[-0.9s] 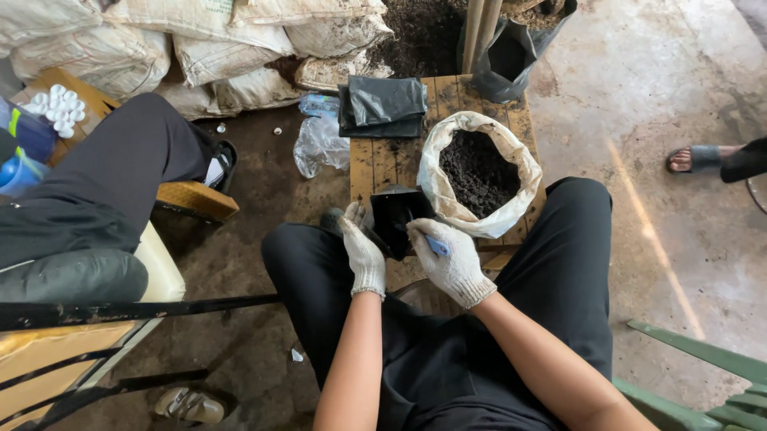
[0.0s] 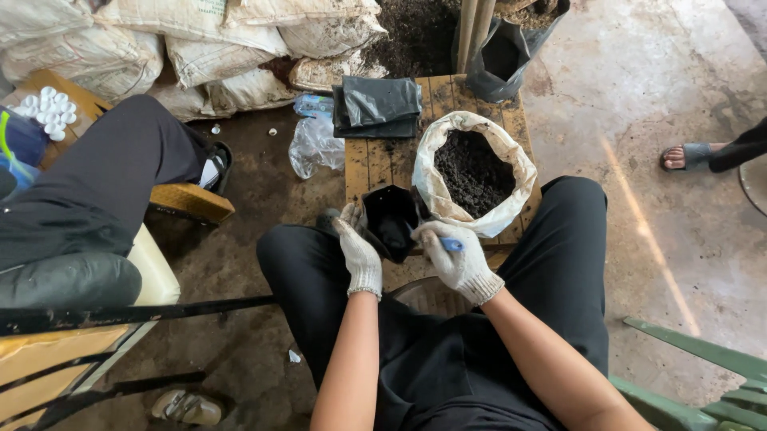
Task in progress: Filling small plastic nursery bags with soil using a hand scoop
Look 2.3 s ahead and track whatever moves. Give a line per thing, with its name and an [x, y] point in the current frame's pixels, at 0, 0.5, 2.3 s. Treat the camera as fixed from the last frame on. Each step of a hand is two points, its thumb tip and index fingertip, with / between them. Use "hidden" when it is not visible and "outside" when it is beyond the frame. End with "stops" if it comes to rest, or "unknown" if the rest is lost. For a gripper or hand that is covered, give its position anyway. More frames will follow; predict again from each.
left hand: [335, 218]/[344, 205] [338, 221]/[346, 203] [346, 259]/[344, 220]

